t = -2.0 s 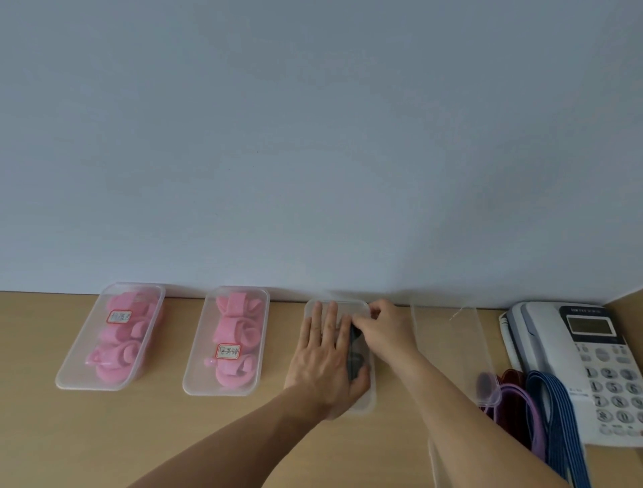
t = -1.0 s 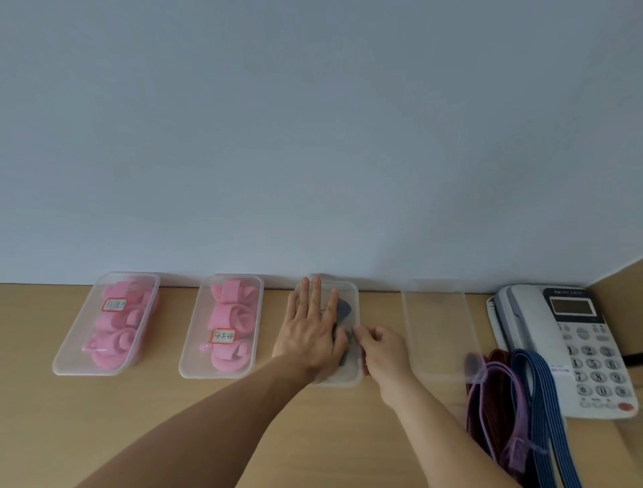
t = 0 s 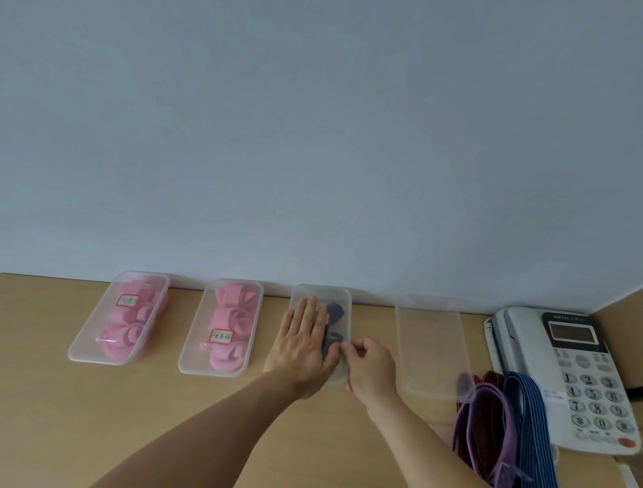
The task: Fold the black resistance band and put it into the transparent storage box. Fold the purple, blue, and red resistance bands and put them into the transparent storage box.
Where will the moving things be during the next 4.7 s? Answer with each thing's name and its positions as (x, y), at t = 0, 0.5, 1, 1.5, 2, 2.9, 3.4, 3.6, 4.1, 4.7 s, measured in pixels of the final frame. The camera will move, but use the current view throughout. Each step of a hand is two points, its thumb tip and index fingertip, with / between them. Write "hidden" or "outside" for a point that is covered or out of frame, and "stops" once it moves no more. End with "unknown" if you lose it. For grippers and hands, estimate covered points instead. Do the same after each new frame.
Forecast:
purple striped elastic band with hooks: (492, 433) (492, 433) (492, 433) (457, 462) (492, 471) outside (554, 462) (584, 480) (594, 476) (619, 445)
left hand: (337, 340)/(321, 300) (343, 351)/(352, 319) (425, 463)/(437, 437) outside/(457, 460) (532, 485)/(527, 481) (548, 482)/(553, 390) outside outside outside outside
right hand: (343, 341)/(341, 351) (387, 376)/(384, 362) (531, 483)/(522, 473) (494, 470)/(512, 461) (541, 435)/(566, 429) (564, 456)/(573, 446) outside outside outside outside

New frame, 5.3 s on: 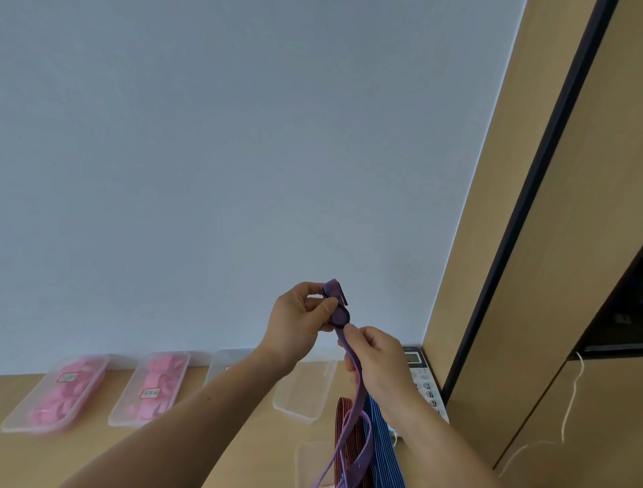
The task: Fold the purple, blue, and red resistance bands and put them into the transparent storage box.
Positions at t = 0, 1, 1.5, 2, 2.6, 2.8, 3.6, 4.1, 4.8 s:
purple striped elastic band with hooks: (351, 357) (354, 349) (342, 327) (342, 315) (335, 312) (333, 314) (336, 313) (349, 347) (341, 322)
left hand: (331, 302)/(332, 295) (325, 321)/(344, 301) (335, 306)/(351, 322) (346, 313)/(350, 313) (332, 308)/(340, 307) (328, 308)/(337, 307) (332, 310)/(338, 306) (333, 322)/(346, 318) (340, 321)/(344, 330)
right hand: (346, 325)/(341, 353) (353, 310)/(350, 337) (349, 325)/(341, 345) (353, 319)/(346, 357) (346, 324)/(340, 360) (343, 325)/(340, 363) (346, 327)/(342, 361) (357, 308)/(333, 349) (347, 331)/(337, 346)

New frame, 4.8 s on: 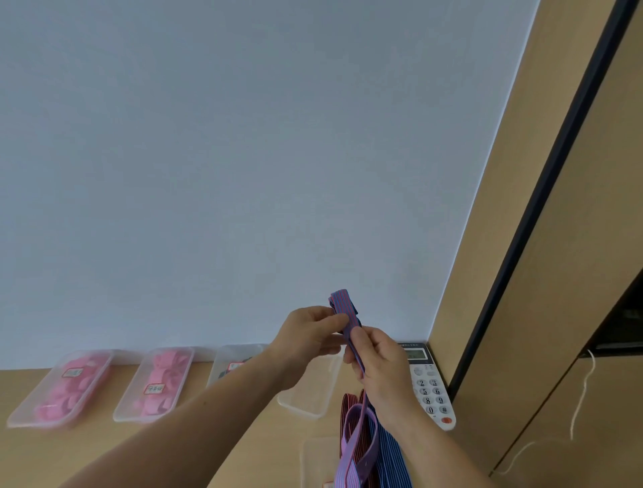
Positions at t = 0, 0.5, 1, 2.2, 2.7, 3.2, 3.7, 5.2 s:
purple striped elastic band with hooks: (348, 320) (341, 324) (346, 345) (353, 344) (345, 312) (347, 319) (348, 329) (347, 320)
left hand: (347, 319)/(351, 328) (333, 317)/(330, 311) (320, 323)/(339, 316) (323, 327)/(348, 308) (349, 306)/(357, 323) (343, 311)/(348, 299) (322, 320)/(340, 290) (322, 323)/(327, 286)
right hand: (354, 329)/(344, 345) (349, 331)/(338, 359) (348, 319)/(339, 350) (359, 311)/(337, 344) (350, 324)/(341, 340) (353, 320)/(343, 346) (355, 314)/(339, 342) (359, 318)/(347, 344)

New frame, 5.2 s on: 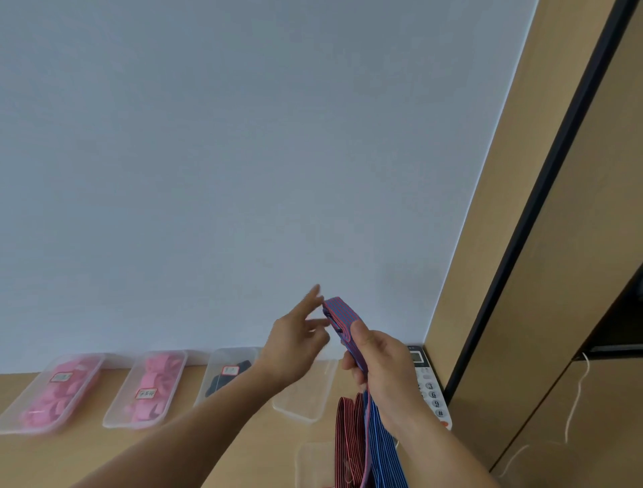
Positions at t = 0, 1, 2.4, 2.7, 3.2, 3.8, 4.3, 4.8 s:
purple striped elastic band with hooks: (344, 324) (350, 335) (344, 327) (350, 344) (345, 323) (331, 312) (346, 346) (340, 324)
left hand: (318, 327)/(323, 289) (343, 326)/(343, 303) (341, 331)/(342, 304) (344, 339)/(349, 311) (332, 321)/(349, 330) (338, 319)/(325, 294) (334, 347)/(337, 314) (330, 324)/(342, 321)
right hand: (356, 322)/(344, 348) (362, 316)/(340, 351) (353, 327)/(343, 359) (359, 320)/(336, 359) (347, 329)/(341, 344) (345, 329)/(341, 361) (356, 318)/(328, 357) (346, 334)/(343, 353)

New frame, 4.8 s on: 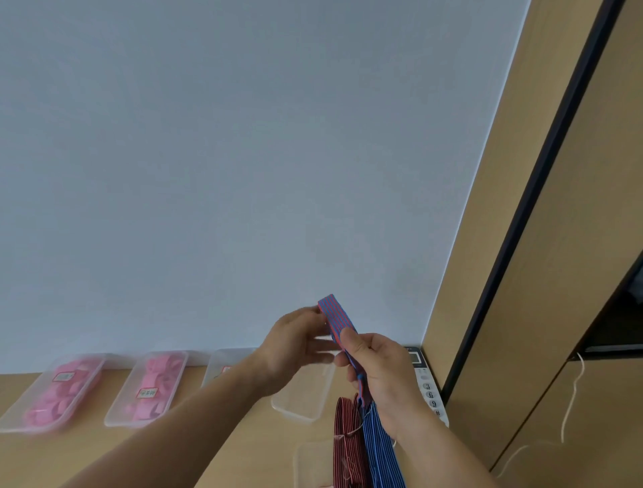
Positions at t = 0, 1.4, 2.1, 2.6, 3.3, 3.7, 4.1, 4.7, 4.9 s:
purple striped elastic band with hooks: (338, 322) (345, 359) (317, 346) (297, 381) (315, 390) (303, 391) (300, 395) (298, 392) (298, 389)
left hand: (328, 323)/(339, 320) (326, 359)/(345, 324) (299, 336)/(306, 340) (274, 360)/(287, 363) (278, 386)/(280, 392) (285, 384)/(285, 389) (281, 385)/(284, 386) (288, 375)/(283, 362) (286, 367)/(285, 355)
right hand: (343, 331)/(340, 351) (341, 334)/(320, 360) (289, 363)/(310, 339) (278, 373)/(290, 370) (310, 367)/(316, 362) (297, 370)/(302, 365) (292, 370)/(290, 371) (297, 373)/(300, 368) (302, 361)/(304, 359)

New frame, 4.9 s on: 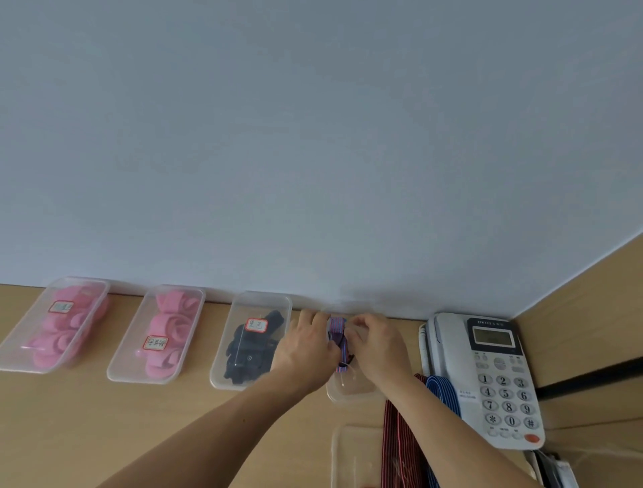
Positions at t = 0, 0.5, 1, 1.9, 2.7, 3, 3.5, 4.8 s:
blue striped elastic band with hooks: (443, 400) (443, 400) (437, 432) (438, 387) (494, 368) (465, 336) (464, 327) (426, 385)
left hand: (328, 336)/(328, 316) (378, 390)/(383, 358) (410, 433)/(414, 401) (485, 400)/(484, 379) (560, 436)/(590, 401) (473, 380)/(483, 364) (474, 351)/(482, 314) (547, 440)/(592, 425)
right hand: (350, 327)/(352, 321) (441, 410)/(443, 393) outside outside outside outside outside outside/(571, 470)

